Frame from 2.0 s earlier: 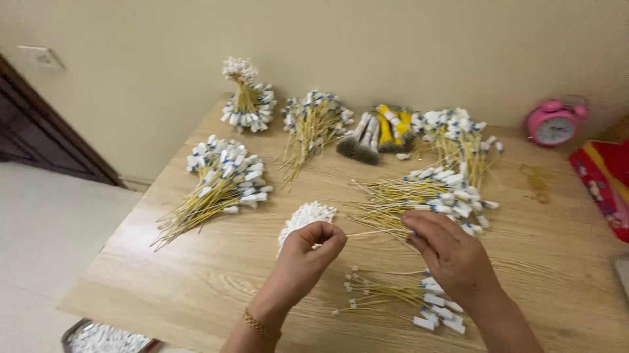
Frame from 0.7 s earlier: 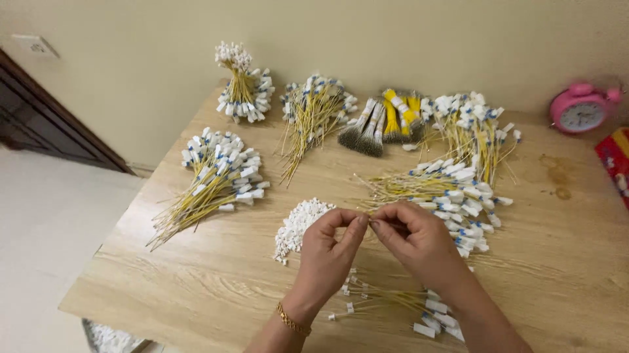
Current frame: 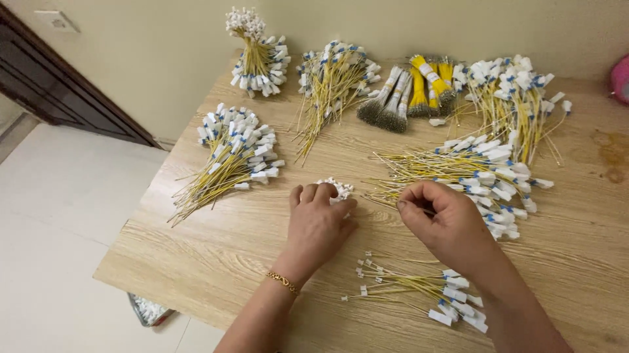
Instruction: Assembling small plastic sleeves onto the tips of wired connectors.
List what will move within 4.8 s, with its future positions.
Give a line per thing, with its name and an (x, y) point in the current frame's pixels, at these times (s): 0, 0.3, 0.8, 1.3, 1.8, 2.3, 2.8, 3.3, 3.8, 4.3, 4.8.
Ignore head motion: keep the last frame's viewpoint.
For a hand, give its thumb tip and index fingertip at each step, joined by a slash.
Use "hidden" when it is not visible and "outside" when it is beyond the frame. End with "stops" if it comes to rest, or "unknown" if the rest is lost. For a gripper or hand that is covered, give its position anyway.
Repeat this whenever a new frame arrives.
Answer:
yellow wired connector with white plug: (423, 209) (427, 207) (440, 237) (433, 243) (420, 201) (375, 192) (389, 199) (394, 202) (395, 204) (396, 206) (394, 210)
small white plastic sleeve: hidden hidden hidden hidden (392, 192) (359, 192) (360, 194) (364, 198) (365, 200) stops
left hand: (355, 216)/(350, 206) (353, 195)/(350, 185) (342, 186)/(335, 187) (390, 192)/(395, 181) (382, 197)/(391, 191) (351, 196)/(358, 196) (351, 199)/(356, 189) (358, 206)/(360, 195) stops
right hand: (404, 209)/(400, 210) (404, 208)/(401, 206) (421, 197)/(415, 195) (428, 205)/(422, 206) (410, 200)/(405, 203) (374, 198)/(371, 200) (376, 201)/(372, 204) (385, 206)/(383, 210) (379, 210)/(379, 211) (378, 214)/(380, 214) (378, 215)/(380, 217)

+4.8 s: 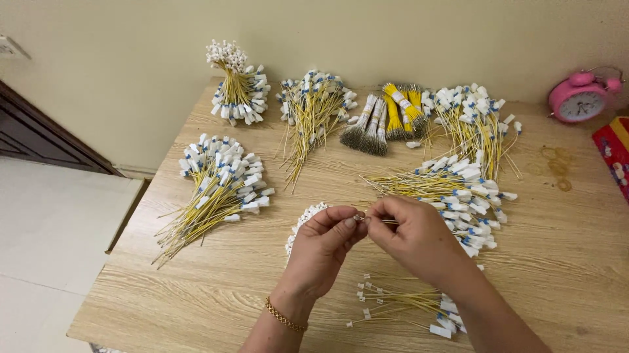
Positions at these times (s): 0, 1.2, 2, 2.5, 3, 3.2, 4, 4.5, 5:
yellow wired connector with white plug: (386, 222) (384, 236) (413, 265) hidden hidden hidden hidden hidden hidden
yellow wired connector with white plug: hidden hidden hidden (414, 225) (373, 219) (367, 217) (379, 216) (394, 216) (400, 216)
small white plastic sleeve: (358, 218) (366, 233) hidden hidden hidden hidden hidden hidden hidden
left hand: (351, 224)/(353, 214) (360, 240)/(363, 233) (370, 268)/(377, 261) (411, 239)/(405, 224) (345, 226)/(350, 228) (351, 226)/(357, 226) (354, 220)/(354, 218) (347, 227)/(344, 216) (339, 221)/(337, 221)
right hand: (372, 228)/(373, 229) (375, 240)/(374, 243) (471, 219)/(468, 215) (418, 234)/(417, 219) (386, 228)/(381, 211) (363, 222)/(359, 220) (366, 223)/(363, 222) (379, 218)/(376, 219) (383, 219)/(379, 218)

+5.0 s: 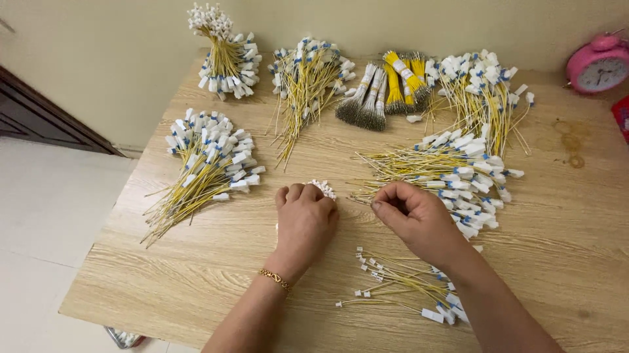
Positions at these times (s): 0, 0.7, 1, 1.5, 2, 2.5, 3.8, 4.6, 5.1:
yellow wired connector with white plug: (395, 207) (400, 215) (399, 217) (394, 218) (399, 218) (398, 219) (418, 271) hidden hidden
yellow wired connector with white plug: hidden hidden hidden hidden hidden hidden hidden (435, 216) (399, 219)
left hand: (334, 209)/(332, 209) (368, 216)/(368, 200) (365, 219)/(367, 209) (364, 219)/(366, 210) (368, 219)/(371, 210) (368, 216)/(371, 206) (384, 239)/(386, 221) (382, 222)/(387, 226) (384, 228)/(384, 225)
right hand: (379, 209)/(375, 208) (386, 223)/(385, 222) (384, 222)/(384, 223) (385, 220)/(384, 221) (384, 221)/(383, 225) (383, 217)/(379, 222) (488, 212)/(488, 212) (504, 213)/(494, 203) (397, 225)/(394, 222)

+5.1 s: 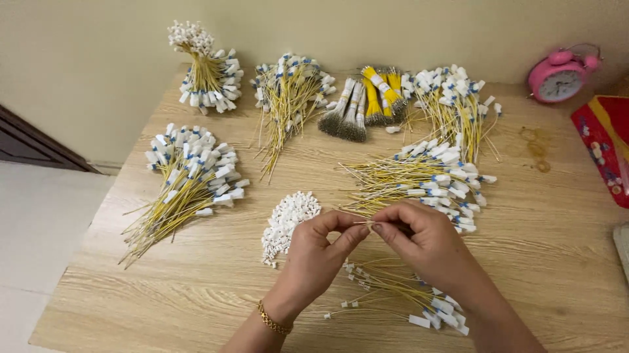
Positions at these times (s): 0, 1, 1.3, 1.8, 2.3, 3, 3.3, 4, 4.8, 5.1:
yellow wired connector with white plug: (379, 224) (392, 229) (394, 229) (390, 229) (383, 231) (385, 229) (386, 231) (383, 236) (393, 259) hidden
small white plastic sleeve: hidden hidden hidden (357, 222) (352, 227) (357, 227) (357, 229) (363, 234) hidden hidden
left hand: (364, 233)/(365, 230) (323, 214)/(321, 201) (320, 200)/(312, 203) (345, 218)/(348, 218) (342, 223)/(352, 225) (345, 226)/(354, 230) (346, 226)/(355, 229) (354, 230)/(359, 235) (359, 255)/(355, 249) (379, 222)/(372, 194)
right hand: (378, 230)/(374, 226) (380, 232)/(377, 235) (380, 232)/(377, 234) (376, 232)/(372, 234) (374, 237)/(373, 239) (371, 237)/(372, 238) (374, 236)/(372, 238) (371, 242)/(371, 244) (421, 201)/(421, 194) (428, 196)/(427, 190)

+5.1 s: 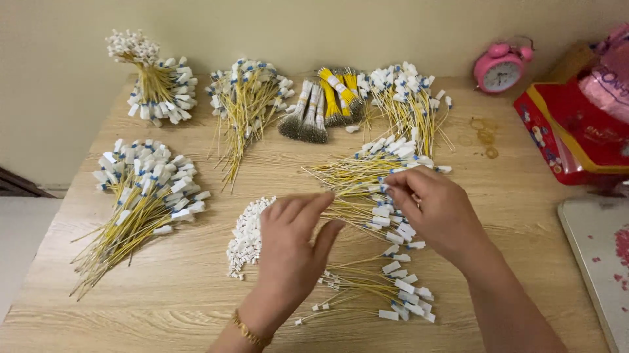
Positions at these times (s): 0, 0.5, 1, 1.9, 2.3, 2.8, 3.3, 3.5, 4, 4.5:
yellow wired connector with white plug: (356, 194) (374, 198) (314, 163) (342, 205) (323, 230) (330, 223) (331, 225) (331, 224) (326, 235) (348, 226)
loose pile of yellow wired connectors: (371, 184) (371, 184) (380, 180) (368, 170) stops
left hand: (343, 225)/(334, 198) (352, 208)/(353, 209) (317, 175)/(324, 169) (316, 226)/(319, 228) (314, 237)/(317, 238) (310, 236)/(314, 229) (308, 231)/(316, 229) (307, 230)/(314, 227) (307, 232)/(313, 234) (289, 213)/(288, 198)
right hand: (390, 193)/(390, 187) (400, 206)/(391, 191) (360, 233)/(360, 187) (374, 189)/(369, 174) (325, 236)/(316, 226) (333, 230)/(330, 232) (325, 233)/(321, 232) (326, 231)/(322, 232) (327, 242)/(320, 235) (338, 232)/(334, 232)

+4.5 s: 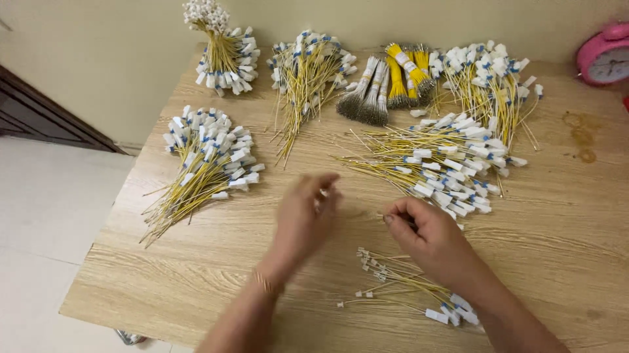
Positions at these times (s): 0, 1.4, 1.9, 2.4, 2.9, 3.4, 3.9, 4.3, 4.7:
yellow wired connector with white plug: (403, 220) (398, 220) (397, 225) (396, 226) (397, 228) (401, 233) (403, 231) (402, 236) (415, 257)
small white plastic sleeve: hidden (364, 219) (366, 223) (368, 227) (368, 225) (373, 228) (383, 233) (383, 233) hidden
left hand: (342, 198)/(341, 182) (360, 223)/(361, 213) (360, 228)/(364, 218) (364, 232)/(367, 223) (361, 228)/(367, 219) (368, 231)/(371, 223) (377, 235)/(381, 230) (378, 236)/(384, 232) (375, 251)/(379, 248)
right hand: (392, 224)/(387, 223) (386, 224)/(384, 228) (385, 229)/(385, 236) (386, 233)/(389, 239) (388, 231)/(389, 239) (387, 238)/(391, 241) (391, 236)/(391, 239) (393, 241)/(394, 245) (424, 177)/(422, 184)

